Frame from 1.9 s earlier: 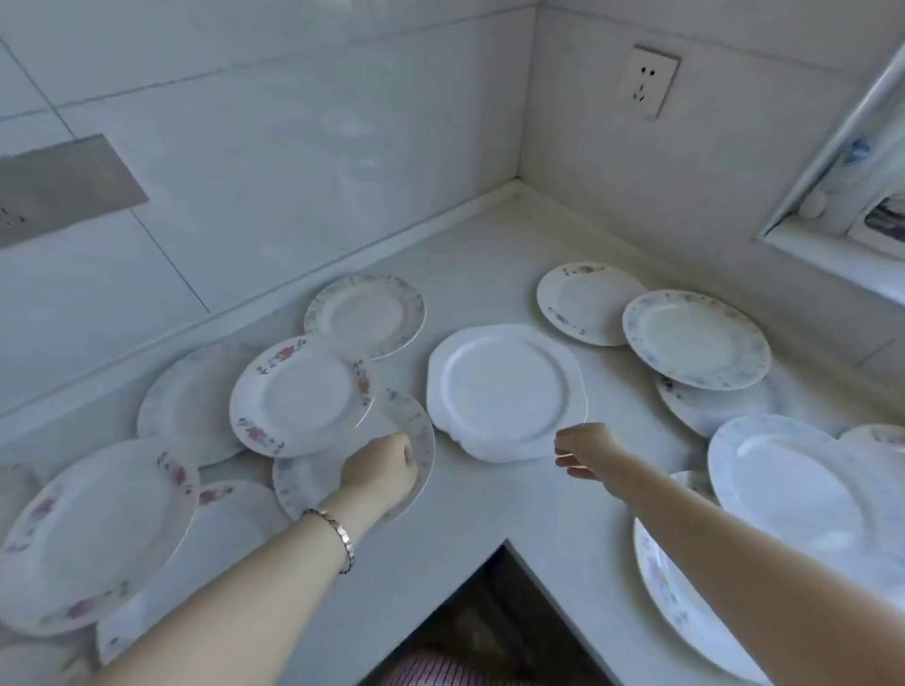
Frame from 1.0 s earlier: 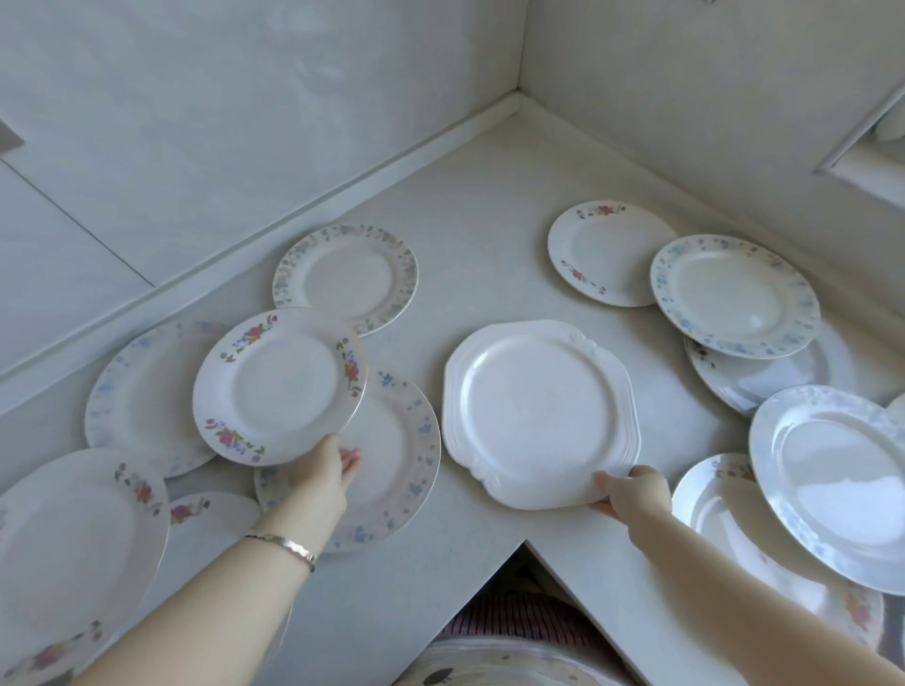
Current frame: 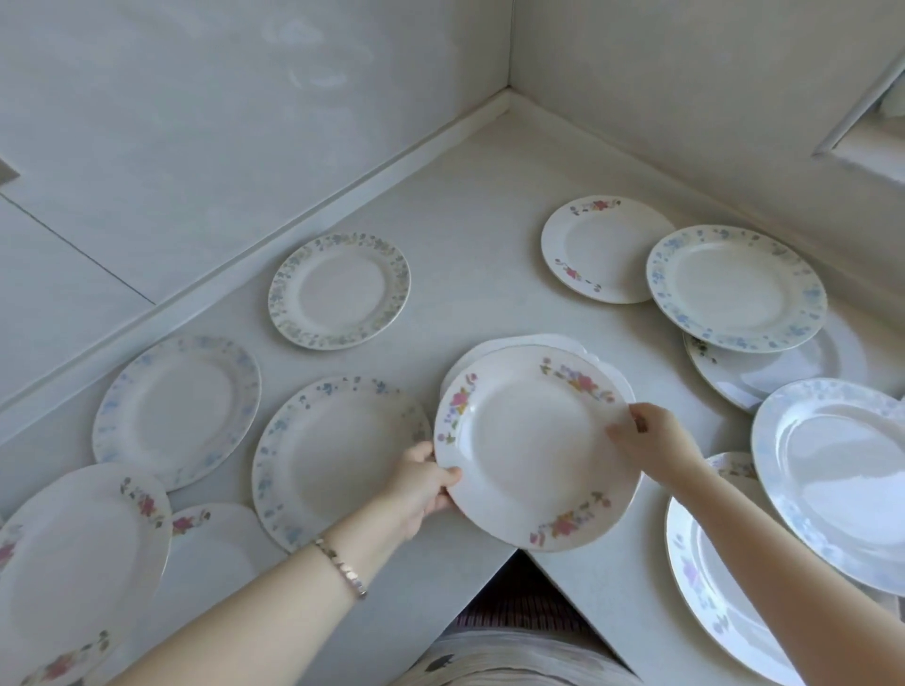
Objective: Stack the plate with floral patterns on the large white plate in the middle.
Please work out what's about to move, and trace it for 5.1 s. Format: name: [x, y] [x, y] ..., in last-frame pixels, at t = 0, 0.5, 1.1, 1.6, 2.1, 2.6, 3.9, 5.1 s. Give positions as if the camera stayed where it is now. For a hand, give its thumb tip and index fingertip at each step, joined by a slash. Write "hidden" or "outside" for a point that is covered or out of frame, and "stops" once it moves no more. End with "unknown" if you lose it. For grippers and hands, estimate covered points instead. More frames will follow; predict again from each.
pink floral plate: [539, 447] [553, 432] [545, 431] [541, 434] [541, 434] hidden hidden hidden
blue flower-rimmed plate: [342, 465] [342, 465] [342, 465] [347, 464] [323, 448] [541, 435] [541, 426] [541, 426]
blue-green leaf-rimmed plate: [339, 290] [339, 290] [339, 290] [339, 290] [339, 290] [339, 290] [339, 290] [544, 421]
left hand: [456, 477]/[460, 450] [477, 446]/[472, 449] [470, 446]/[451, 413] [285, 486]/[268, 488] [234, 424]/[235, 438] [468, 431]/[436, 443] [403, 391]/[386, 389] [456, 434]/[463, 412]
right hand: [614, 430]/[611, 439] [622, 423]/[621, 416] [617, 423]/[633, 413] [444, 501]/[445, 479] [400, 484]/[411, 465] [624, 444]/[629, 423] [589, 400]/[603, 370] [615, 405]/[621, 396]

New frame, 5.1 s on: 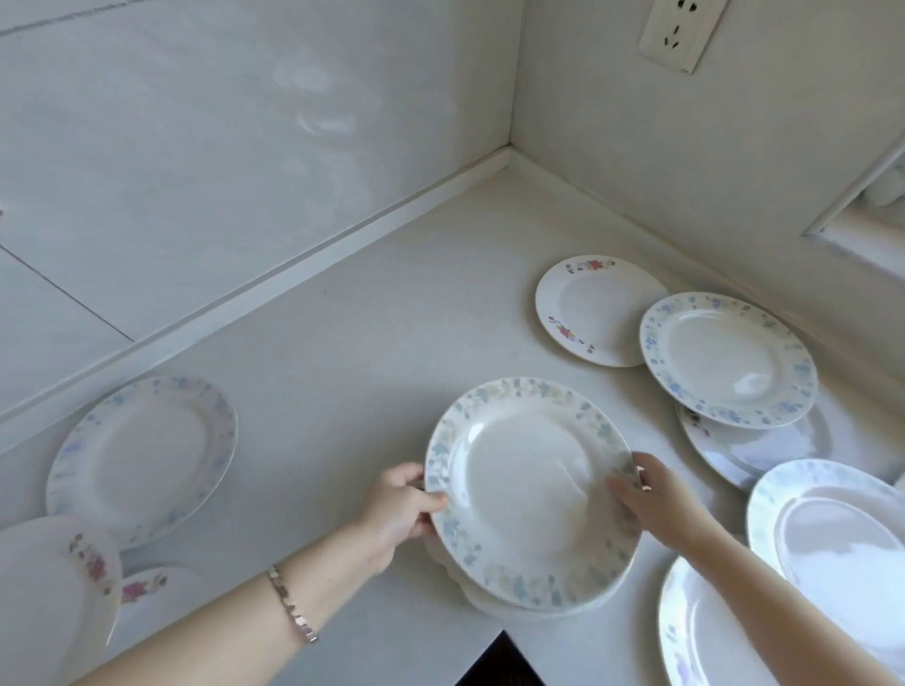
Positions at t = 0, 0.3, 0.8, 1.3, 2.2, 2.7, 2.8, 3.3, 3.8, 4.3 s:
blue-green leaf-rimmed plate: [533, 494] [548, 521] [536, 501] [537, 500] [492, 520] [492, 520] [492, 520] hidden hidden hidden
pink floral plate: [31, 615] [31, 615] [31, 615] [31, 615] [31, 615] [86, 617] [128, 603] [518, 502] [534, 497] [554, 495]
left hand: [440, 505]/[449, 483] [460, 509]/[462, 506] [449, 483]/[432, 473] [467, 476]/[433, 453] outside outside outside [414, 515]/[409, 536] [445, 497]/[434, 502] [255, 574]/[268, 567]
right hand: [607, 480]/[614, 468] [626, 518]/[622, 519] [611, 495]/[614, 492] [586, 483]/[610, 484] [111, 625]/[147, 599] [155, 612]/[145, 613] [199, 603]/[189, 601] [624, 514]/[627, 528] [628, 498]/[621, 510] [321, 606]/[324, 581]

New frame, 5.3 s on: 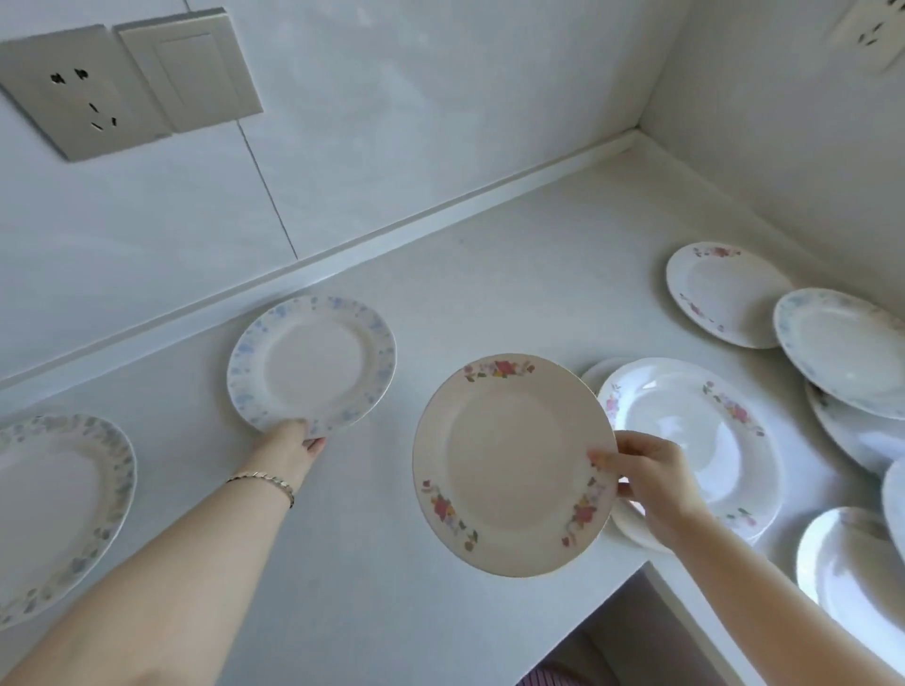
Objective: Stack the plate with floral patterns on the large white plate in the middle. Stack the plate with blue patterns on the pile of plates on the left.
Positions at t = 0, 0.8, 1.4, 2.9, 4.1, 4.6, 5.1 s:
pink floral plate: [515, 464] [901, 362] [882, 387] [696, 455] [689, 452] [697, 437] [697, 437]
pale blue patterned plate: [312, 365] [678, 430] [693, 453] [687, 452] hidden hidden hidden
left hand: [311, 422]/[308, 405] [600, 436]/[613, 417] [620, 462]/[612, 459] [608, 429]/[603, 401] [614, 421]/[600, 416] [298, 602]/[319, 609] outside
right hand: [591, 459]/[584, 453] outside outside [783, 491]/[780, 486] [760, 455]/[780, 419] [473, 503]/[460, 495] [152, 681]/outside

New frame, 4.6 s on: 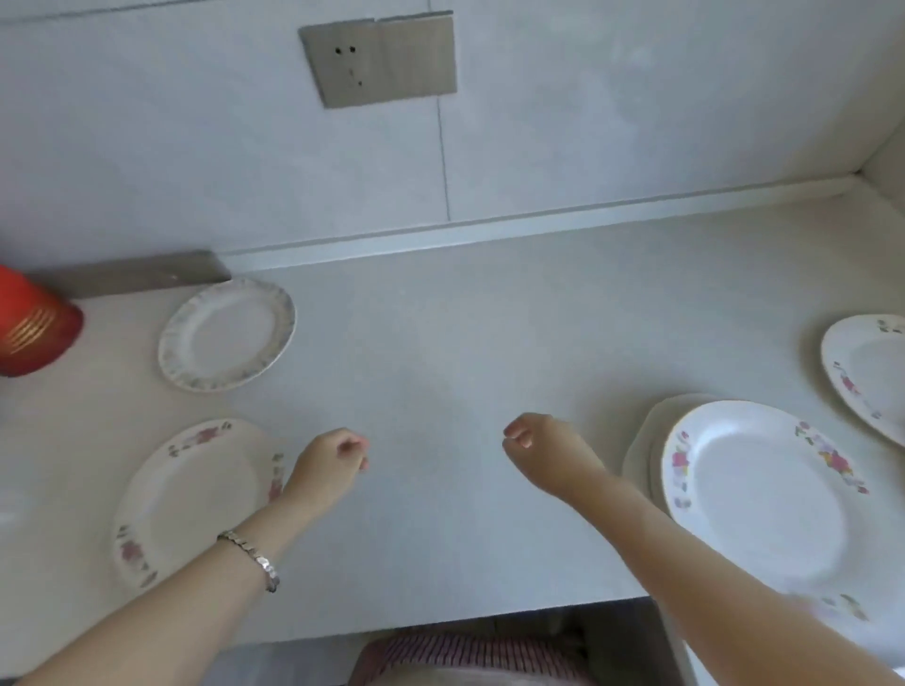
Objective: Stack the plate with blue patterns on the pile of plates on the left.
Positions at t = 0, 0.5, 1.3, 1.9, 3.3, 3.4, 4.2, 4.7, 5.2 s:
blue-green leaf-rimmed plate: [228, 334] [228, 334] [220, 331] [370, 347] [769, 500] [770, 503] [764, 507] [782, 507] hidden
pink floral plate: [201, 502] [201, 502] [341, 385] [579, 444] outside outside [849, 557] [727, 512] [711, 508]
left hand: [357, 450]/[369, 456] [151, 449]/[161, 447] [205, 373]/[208, 363] [308, 369]/[312, 351] [676, 470]/[659, 469] [678, 478]/[657, 472] [690, 426]/[692, 405] [697, 418]/[689, 403] [698, 423]/[690, 403]
right hand: [508, 439]/[502, 433] [258, 459]/[264, 464] [391, 375]/[384, 377] [665, 486]/[658, 496] outside outside outside [891, 603]/[893, 622] [878, 591]/[886, 616]

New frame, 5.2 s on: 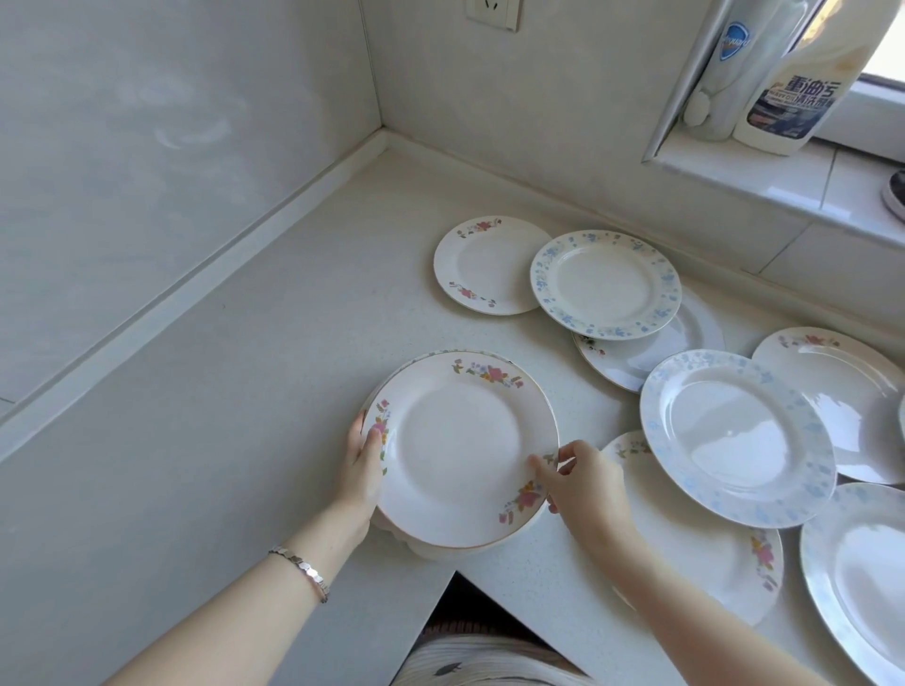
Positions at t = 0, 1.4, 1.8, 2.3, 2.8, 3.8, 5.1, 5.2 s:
pink floral plate: [461, 450] [423, 447] [423, 447] [423, 447] [423, 447] hidden hidden hidden
pale blue patterned plate: [737, 438] [737, 438] [760, 422] [757, 386] [712, 392] [465, 443] hidden hidden
blue flower-rimmed plate: [605, 284] [605, 284] [593, 288] [582, 286] [470, 247] [320, 330] [472, 446] [473, 450]
left hand: [374, 426]/[368, 407] [538, 355]/[539, 334] [576, 330]/[572, 327] [566, 303]/[556, 294] [422, 291]/[428, 278] [259, 396]/[257, 382] [370, 463]/[373, 468] [373, 466]/[370, 477]
right hand: [535, 453]/[549, 465] [767, 503]/[769, 511] [771, 500]/[781, 490] [771, 464]/[773, 446] [755, 456]/[758, 431] [546, 457]/[555, 443] [541, 427]/[550, 422] [542, 435]/[556, 423]

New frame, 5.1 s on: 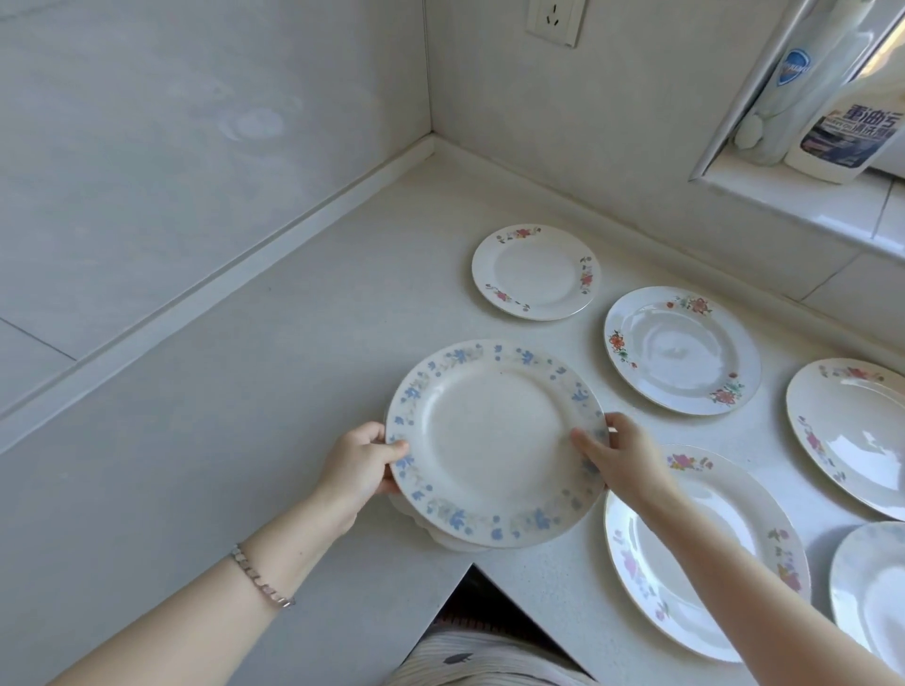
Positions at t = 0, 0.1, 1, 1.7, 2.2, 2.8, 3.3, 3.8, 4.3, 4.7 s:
blue flower-rimmed plate: [498, 443] [499, 447] [490, 438] [474, 447] [474, 447] [474, 447] [474, 447] hidden hidden hidden
orange floral plate: [682, 349] [682, 349] [682, 349] [682, 349] [679, 349] [684, 346] [533, 432] [491, 432] stops
pink floral plate: [536, 272] [536, 272] [536, 272] [536, 272] [536, 268] [486, 226] [368, 296] [366, 322] [454, 359] [504, 437]
left hand: [402, 445]/[405, 450] [404, 449]/[401, 458] [395, 392]/[420, 392] [461, 308]/[466, 300] [509, 298]/[512, 292] [443, 266]/[446, 263] [322, 346]/[322, 340] [319, 368]/[320, 363] [375, 394]/[385, 384] [424, 434]/[416, 443]
right hand: [571, 427]/[580, 425] [571, 436]/[585, 426] [561, 403]/[570, 377] [705, 386]/[711, 394] [715, 396]/[711, 405] [749, 396]/[742, 388] [617, 441]/[604, 436] [583, 444]/[578, 441] [594, 350]/[576, 359] [588, 422]/[595, 412]

